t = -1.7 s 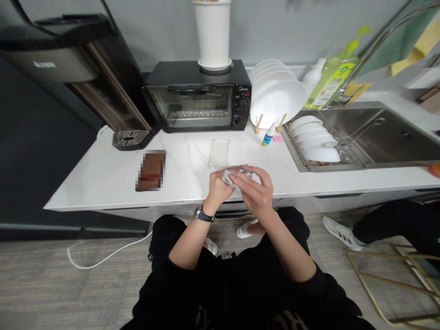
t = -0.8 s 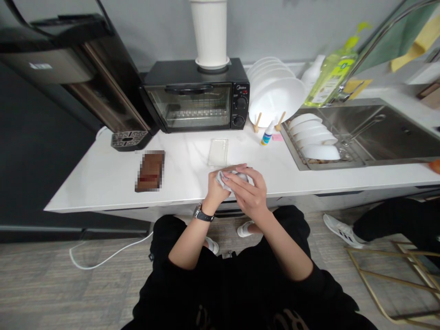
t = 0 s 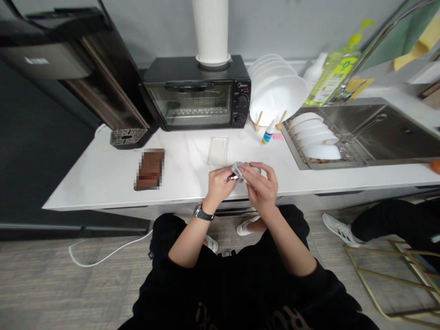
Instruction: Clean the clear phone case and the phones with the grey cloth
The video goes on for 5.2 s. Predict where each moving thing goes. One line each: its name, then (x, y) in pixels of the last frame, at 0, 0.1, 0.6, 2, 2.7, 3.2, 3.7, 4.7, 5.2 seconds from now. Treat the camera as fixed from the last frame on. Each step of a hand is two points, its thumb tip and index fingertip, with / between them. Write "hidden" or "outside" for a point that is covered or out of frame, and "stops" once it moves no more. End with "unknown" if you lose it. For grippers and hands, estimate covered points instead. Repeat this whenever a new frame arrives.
grey cloth: (239, 171) (231, 173) (245, 169) (248, 167) (245, 169) (237, 172) (239, 173) (233, 180) (250, 169)
right hand: (248, 178)/(238, 169) (242, 181)/(231, 173) (254, 175)/(244, 167) (256, 174)/(250, 165) (255, 174)/(246, 166) (246, 178)/(237, 170) (246, 177)/(237, 169) (241, 182)/(231, 175) (258, 175)/(249, 166)

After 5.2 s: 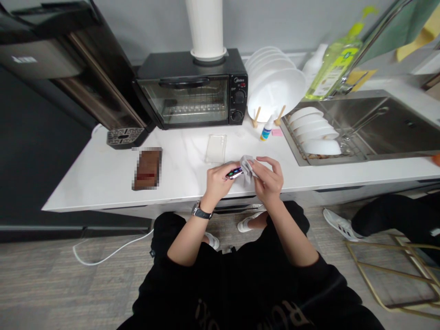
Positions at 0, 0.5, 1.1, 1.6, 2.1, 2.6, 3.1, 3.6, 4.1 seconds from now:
grey cloth: (247, 167) (229, 178) (250, 164) (227, 179) (246, 175) (254, 180) (255, 176) (259, 161) (222, 171)
left hand: (237, 171)/(242, 168) (238, 174)/(243, 167) (241, 172)/(231, 166) (241, 174)/(234, 169) (240, 174)/(242, 163) (236, 178)/(245, 170) (238, 176)/(244, 166) (233, 172)/(229, 169) (223, 169)/(223, 177)
right hand: (255, 172)/(247, 163) (236, 181)/(223, 176) (255, 170)/(248, 163) (233, 182)/(222, 180) (251, 178)/(244, 173) (259, 182)/(252, 180) (259, 180)/(252, 176) (263, 163)/(257, 161) (229, 174)/(218, 169)

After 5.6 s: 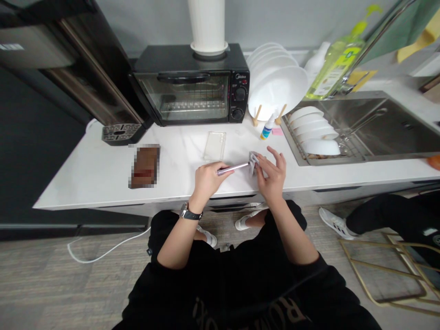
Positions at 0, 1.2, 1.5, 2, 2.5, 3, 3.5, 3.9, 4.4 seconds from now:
light purple smartphone: (234, 168) (233, 167) (233, 167) (240, 163) (233, 166) (242, 164) (234, 166) (223, 169) (230, 167)
grey cloth: (254, 162) (250, 161) (249, 161) (220, 171) (247, 160) (218, 171) (250, 160) (230, 165) (239, 163)
left hand: (232, 171)/(230, 171) (232, 171)/(229, 171) (232, 170)/(229, 171) (220, 170)/(222, 174) (231, 170)/(228, 169) (220, 169)/(222, 174) (231, 170)/(229, 169) (225, 169)/(225, 171) (229, 169)/(228, 169)
right hand: (257, 165)/(251, 158) (255, 165)/(248, 157) (253, 166)/(246, 156) (224, 176)/(214, 166) (252, 165)/(245, 153) (223, 175)/(213, 165) (255, 165)/(247, 154) (235, 171)/(225, 160) (244, 168)/(236, 157)

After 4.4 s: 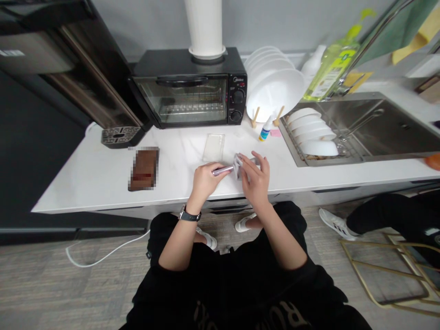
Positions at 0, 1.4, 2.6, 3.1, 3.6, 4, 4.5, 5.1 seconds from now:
light purple smartphone: (229, 169) (233, 167) (233, 166) (230, 168) (238, 165) (231, 167) (239, 163) (227, 169)
grey cloth: (238, 165) (249, 161) (251, 160) (242, 163) (218, 172) (246, 160) (218, 171) (238, 163)
left hand: (228, 171)/(227, 171) (229, 171)/(226, 171) (230, 171)/(227, 171) (229, 171)/(226, 172) (219, 171)/(221, 177) (229, 172)/(227, 172) (218, 171)/(220, 177) (228, 171)/(226, 173)
right hand: (243, 169)/(235, 158) (255, 165)/(246, 155) (256, 164)/(248, 153) (247, 167)/(237, 156) (227, 174)/(215, 165) (253, 166)/(243, 156) (226, 174)/(213, 163) (243, 169)/(233, 159)

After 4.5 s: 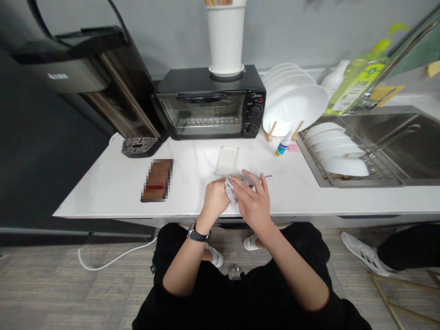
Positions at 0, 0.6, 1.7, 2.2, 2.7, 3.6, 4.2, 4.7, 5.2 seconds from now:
light purple smartphone: (254, 180) (241, 185) (243, 184) (236, 185) (246, 183) (235, 185) (234, 186) (234, 187) (253, 179)
grey cloth: (231, 188) (253, 180) (254, 181) (244, 183) (265, 179) (238, 185) (237, 186) (237, 186) (228, 184)
left hand: (231, 187)/(233, 193) (241, 187)/(240, 189) (241, 187)/(239, 190) (238, 187)/(237, 190) (243, 189)/(240, 188) (234, 188)/(236, 193) (234, 188)/(235, 193) (234, 188)/(236, 192) (232, 187)/(232, 193)
right hand: (239, 191)/(227, 179) (258, 187)/(248, 175) (259, 186)/(249, 175) (252, 187)/(241, 176) (271, 184)/(263, 171) (247, 189)/(235, 178) (245, 191)/(232, 179) (243, 193)/(232, 179) (233, 192)/(225, 181)

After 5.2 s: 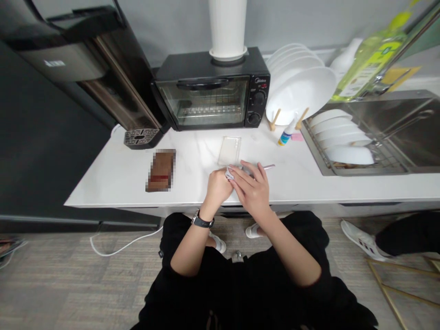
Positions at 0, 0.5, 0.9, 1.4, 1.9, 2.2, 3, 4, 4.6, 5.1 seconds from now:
light purple smartphone: (256, 169) (243, 174) (241, 174) (249, 172) (237, 176) (232, 173) (241, 180) hidden (247, 175) hidden
grey cloth: (231, 173) (251, 169) (235, 173) (265, 165) (238, 173) (240, 167) (244, 170) (247, 171) (255, 167) (247, 172)
left hand: (235, 176)/(236, 183) (245, 177)/(242, 179) (237, 177)/(235, 183) (247, 177)/(242, 177) (239, 177)/(237, 183) (242, 173)/(235, 172) (243, 172)/(244, 179) (239, 175)/(244, 179) (245, 174)/(247, 174) (240, 174)/(245, 180)
right hand: (236, 181)/(228, 170) (253, 176)/(246, 165) (239, 180)/(231, 170) (266, 172)/(261, 162) (241, 179)/(235, 171) (244, 174)/(237, 169) (250, 179)/(239, 169) (251, 182)/(241, 173) (257, 178)/(251, 166) (250, 182)/(244, 172)

